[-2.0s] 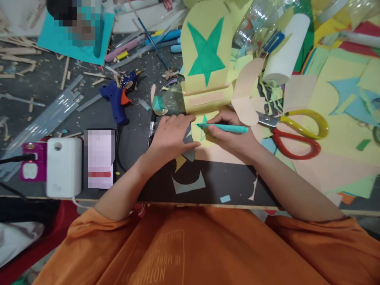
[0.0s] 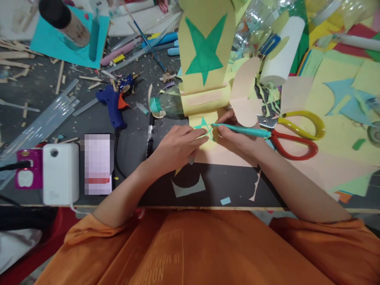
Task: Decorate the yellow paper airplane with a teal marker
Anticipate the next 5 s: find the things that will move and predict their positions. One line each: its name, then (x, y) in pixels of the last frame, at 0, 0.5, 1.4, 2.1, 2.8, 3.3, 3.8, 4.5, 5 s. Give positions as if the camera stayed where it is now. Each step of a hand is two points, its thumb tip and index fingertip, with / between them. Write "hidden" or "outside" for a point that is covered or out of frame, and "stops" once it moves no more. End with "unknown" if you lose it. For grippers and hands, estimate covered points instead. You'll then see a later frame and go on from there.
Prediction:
teal marker: (242, 130) (240, 135) (238, 134) (238, 131) (237, 131) (237, 132) (235, 131) (236, 130) (241, 130)
right hand: (216, 128)/(221, 127) (215, 133)/(221, 135) (213, 134)/(219, 135) (215, 130)/(222, 129) (213, 130)/(220, 130) (212, 130)/(218, 132) (212, 131)/(217, 134) (213, 129)/(218, 132) (215, 128)/(223, 131)

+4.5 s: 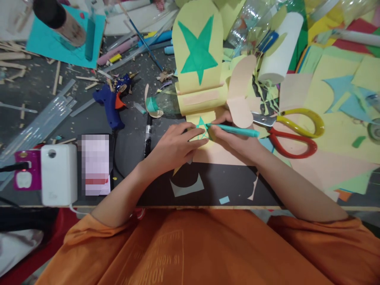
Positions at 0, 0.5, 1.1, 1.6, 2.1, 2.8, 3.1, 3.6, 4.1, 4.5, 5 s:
teal marker: (233, 129) (239, 129) (239, 131) (244, 129) (229, 129) (229, 129) (229, 131) (233, 129) (230, 132) (234, 130) (230, 134)
yellow paper and bottle airplane with teal stars: (202, 98) (202, 100) (201, 99) (199, 90) stops
left hand: (194, 145)/(205, 143) (195, 145)/(204, 143) (195, 145)/(205, 143) (187, 143)/(195, 148) stops
right hand: (211, 128)/(216, 131) (213, 127)/(221, 129) (214, 129)/(219, 130) (212, 129)/(214, 132) (207, 132)/(206, 129) (207, 130)/(211, 133) (208, 132)/(214, 138) (211, 128)/(216, 135) (208, 132)/(215, 139) (212, 125)/(213, 130) (211, 136)/(211, 138)

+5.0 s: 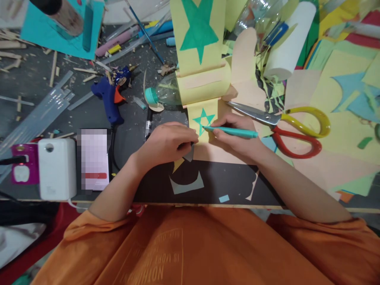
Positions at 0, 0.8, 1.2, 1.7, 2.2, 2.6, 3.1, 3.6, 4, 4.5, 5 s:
teal marker: (232, 131) (233, 132) (234, 131) (240, 129) (240, 128) (237, 132) (239, 130) (238, 133) (240, 131) (242, 132) (249, 123)
right hand: (213, 133)/(212, 135) (213, 135)/(213, 136) (212, 133)/(215, 137) (216, 126)/(221, 131) (215, 126)/(223, 132) (216, 131)/(220, 136) (218, 128)/(223, 135) (218, 131)/(221, 136) (218, 130)/(224, 136) (219, 131)/(225, 136) (225, 120)/(230, 128)

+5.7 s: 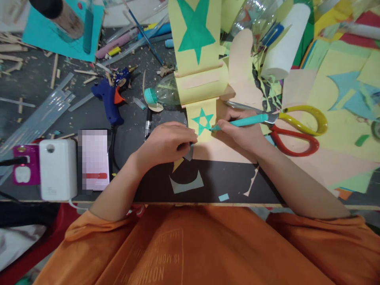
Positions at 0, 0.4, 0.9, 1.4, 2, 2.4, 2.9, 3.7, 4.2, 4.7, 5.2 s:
teal marker: (241, 122) (244, 120) (242, 121) (235, 121) (230, 123) (231, 125) (231, 123) stops
yellow paper and bottle airplane with teal stars: (201, 85) (201, 85) (201, 85) (201, 89) stops
right hand: (217, 124)/(232, 129) (219, 119)/(230, 129) (216, 123)/(228, 131) (216, 120)/(214, 121) (213, 122)/(211, 123) (213, 125)/(214, 130) (213, 122)/(214, 124) (214, 123)/(217, 127) (218, 118)/(218, 123) (216, 122)/(220, 131) (218, 121)/(219, 127)

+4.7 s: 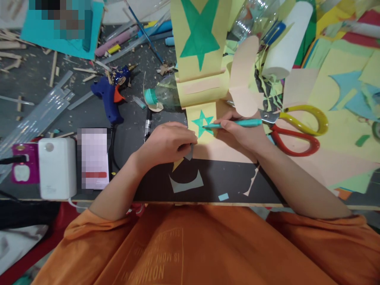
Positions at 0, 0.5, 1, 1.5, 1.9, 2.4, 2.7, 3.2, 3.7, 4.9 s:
right hand: (216, 122)/(220, 130) (218, 120)/(220, 127) (221, 117)/(221, 123) (218, 122)/(220, 130) (219, 117)/(220, 122) (221, 116)/(223, 124) (218, 120)/(224, 130) (220, 117)/(222, 125) (221, 118)/(221, 126) (221, 124)/(221, 133)

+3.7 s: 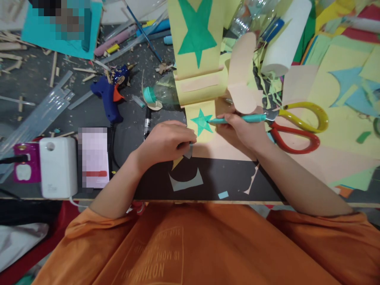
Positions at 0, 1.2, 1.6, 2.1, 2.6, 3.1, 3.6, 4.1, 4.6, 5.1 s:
teal marker: (239, 120) (239, 125) (246, 126) (245, 117) (237, 90) (272, 25) (246, 92) (265, 84) (254, 85) (238, 97)
yellow paper and bottle airplane with teal stars: (201, 86) (200, 87) (198, 80) (200, 79) (184, 83) (193, 87) (195, 81) (201, 98) stops
left hand: (187, 139)/(192, 148) (186, 140)/(191, 149) (171, 121)/(184, 128) (170, 107)/(166, 82) (186, 118)/(175, 92) (200, 148)/(206, 150) unknown
right hand: (220, 116)/(221, 124) (220, 122)/(220, 131) (250, 113)/(222, 119) (267, 97)/(225, 95) (244, 42)/(205, 72) outside/(214, 26) (221, 110)/(227, 93) (237, 111)/(237, 82) (223, 72)/(213, 88) (204, 99)/(202, 101)

